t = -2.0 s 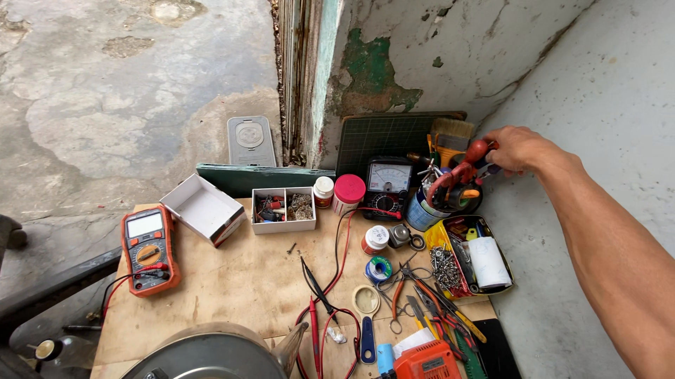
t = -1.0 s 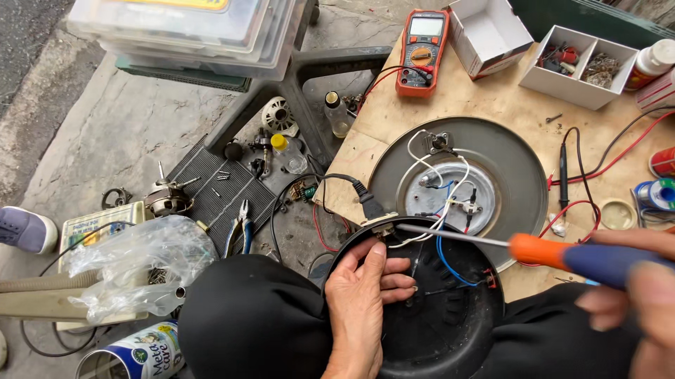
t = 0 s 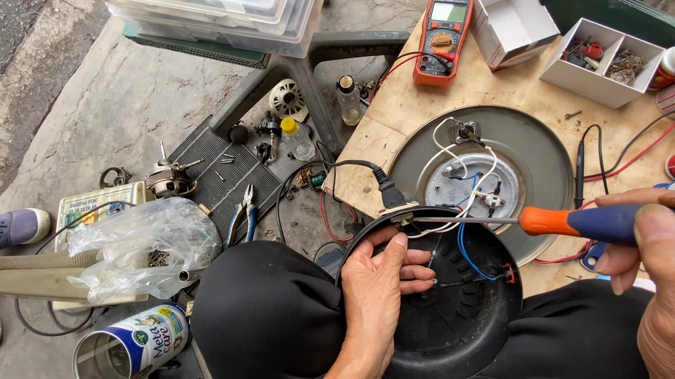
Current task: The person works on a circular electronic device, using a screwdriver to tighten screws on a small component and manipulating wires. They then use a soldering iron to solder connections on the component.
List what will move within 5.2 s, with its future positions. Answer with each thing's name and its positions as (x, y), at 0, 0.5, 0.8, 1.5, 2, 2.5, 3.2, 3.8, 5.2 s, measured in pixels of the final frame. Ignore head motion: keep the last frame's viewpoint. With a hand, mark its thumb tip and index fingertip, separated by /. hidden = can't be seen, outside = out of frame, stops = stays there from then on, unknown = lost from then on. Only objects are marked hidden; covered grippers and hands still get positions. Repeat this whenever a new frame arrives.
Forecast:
orange and blue screwdriver: (559, 222) (558, 221) (558, 223) (536, 185) (543, 183) (543, 183) (549, 187) (539, 179) (541, 172)
right hand: (651, 211)/(595, 213) (652, 211)/(595, 212) (648, 214)/(596, 214) (569, 123)/(598, 136) (589, 131)/(595, 140) (591, 136)/(585, 150) (594, 187)/(589, 172) (563, 191)/(572, 138) (564, 170)/(562, 151)

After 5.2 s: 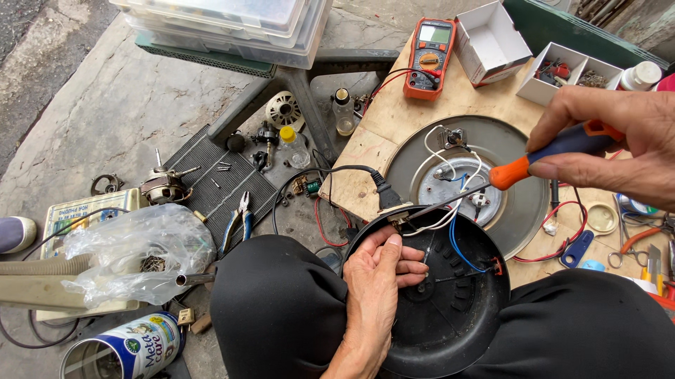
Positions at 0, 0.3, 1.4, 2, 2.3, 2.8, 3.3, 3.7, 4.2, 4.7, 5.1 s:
orange and blue screwdriver: (519, 169) (517, 169) (496, 180) (500, 184) (510, 151) (523, 172) stops
left hand: (395, 237)/(400, 231) (395, 236)/(399, 232) (398, 242)/(403, 235) (402, 242)/(405, 235) (404, 240)/(405, 230) (403, 237)/(404, 230) (405, 237)/(406, 227) (405, 237)/(405, 226) (405, 238)/(405, 228) (408, 238)/(406, 226) (409, 242)/(403, 226)
right hand: (537, 167)/(536, 152) (527, 151)/(536, 152) (497, 182)/(502, 151) (500, 199)/(527, 169) (528, 90)/(530, 109) (561, 135)/(557, 121) (546, 123)/(560, 130) (551, 107)/(564, 132) (541, 128)/(556, 130) (542, 124)/(548, 132) (549, 133)/(546, 134)

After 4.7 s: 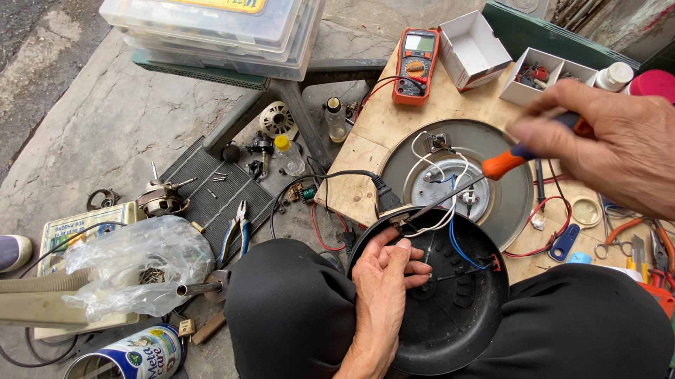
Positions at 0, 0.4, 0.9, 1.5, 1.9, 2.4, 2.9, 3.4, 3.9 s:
orange and blue screwdriver: (502, 163) (503, 168) (502, 180) (508, 191) (502, 189) (487, 169) (485, 177) (484, 169) (494, 157)
black power cord with plug: (386, 197) (385, 197) (359, 173) hidden hidden hidden hidden hidden hidden
left hand: (402, 240)/(400, 229) (403, 244)/(397, 229) (399, 246)/(415, 215) (395, 227)/(416, 206) (396, 224)/(428, 208) (447, 202)/(460, 204) (462, 218)/(433, 200) (450, 208)/(434, 200) (449, 202)/(438, 198)
right hand: (520, 127)/(526, 134) (526, 135)/(524, 136) (523, 138)/(514, 147) (538, 173)/(521, 154) (530, 176)/(509, 151) (517, 152)/(493, 128) (502, 111)/(542, 159) (508, 151)/(500, 122) (525, 137)/(512, 111)

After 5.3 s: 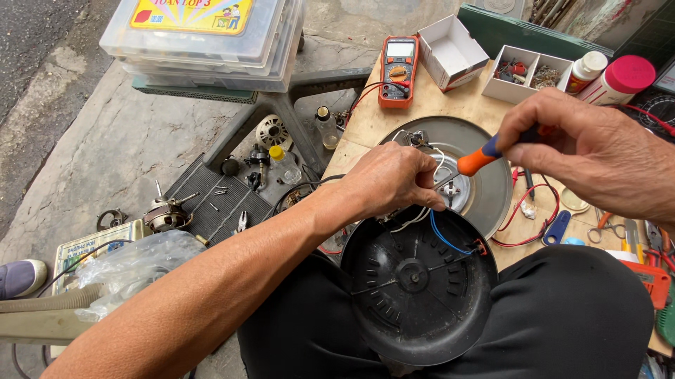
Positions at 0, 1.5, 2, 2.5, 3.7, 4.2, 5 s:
orange and blue screwdriver: (476, 161) (501, 208) (668, 222) outside hidden outside (532, 269)
round black plastic base cover: (417, 284) (414, 284) (407, 279) (404, 278) (406, 266) (406, 266) (439, 280)
black power cord with plug: hidden hidden (343, 175) hidden hidden hidden (380, 197)
left hand: (442, 208)/(419, 192) (398, 203)/(397, 206) (413, 198)/(393, 212) (400, 209)/(395, 214) (489, 113)/(484, 122) (469, 64)/(459, 49) (408, 250)/(392, 229)
right hand: (510, 151)/(504, 152) (542, 227)/(529, 227) outside outside unknown

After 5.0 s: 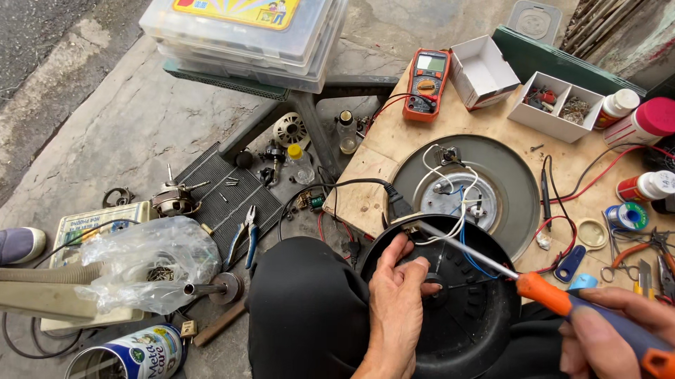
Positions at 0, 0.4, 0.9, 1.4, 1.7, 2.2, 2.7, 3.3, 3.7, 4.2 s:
orange and blue screwdriver: (546, 294) (503, 285) (487, 247) (440, 232) (439, 232) (484, 237) (542, 246) (627, 258) (599, 297) (509, 312)
round black plastic base cover: (441, 295) (439, 296) (433, 299) (420, 296) (416, 300) (435, 305) (470, 310) (443, 309) (428, 318) (412, 301)
black power cord with plug: (397, 203) (397, 205) (396, 206) (393, 203) (389, 205) (391, 209) (388, 207) (386, 206) (386, 205) (378, 204)
left hand: (420, 260)/(403, 237) (418, 260)/(405, 237) (405, 246)/(411, 240) (395, 243)/(383, 208) (386, 241)/(382, 220) (384, 229)/(393, 226) (383, 223)/(392, 243) (376, 221)/(387, 234) (377, 218)/(383, 233) (383, 253)/(374, 228)
right hand: (577, 311)/(584, 294) (510, 331)/(479, 277) (457, 252)/(463, 246) (420, 241)/(420, 231) (420, 242)/(419, 232) (458, 247)/(446, 234) (617, 282)/(597, 233) (611, 237)/(593, 244) (562, 289)/(562, 301) (490, 309)/(493, 292)

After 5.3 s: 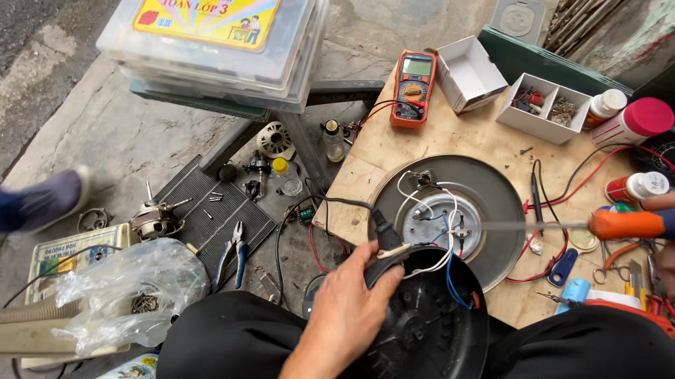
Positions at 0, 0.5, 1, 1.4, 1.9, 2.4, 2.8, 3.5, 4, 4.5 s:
orange and blue screwdriver: hidden (605, 247) (599, 193) (589, 199) (575, 143) (556, 149) (552, 153) (552, 159) (542, 155) (541, 157)
round black plastic base cover: (422, 321) (339, 234) (354, 207) (387, 234) (394, 233) (396, 224) (397, 224) (395, 227) stops
black power cord with plug: (385, 233) (424, 171) (421, 174) (450, 206) (458, 206) stops
left hand: (399, 270)/(383, 247) (366, 176)/(404, 191) (383, 165)/(413, 175) (404, 195)/(445, 203) (417, 197)/(439, 192) (418, 199)/(440, 192) (421, 198)/(440, 193) (420, 201)/(441, 194) (425, 198)/(439, 190) (425, 198)/(438, 191)

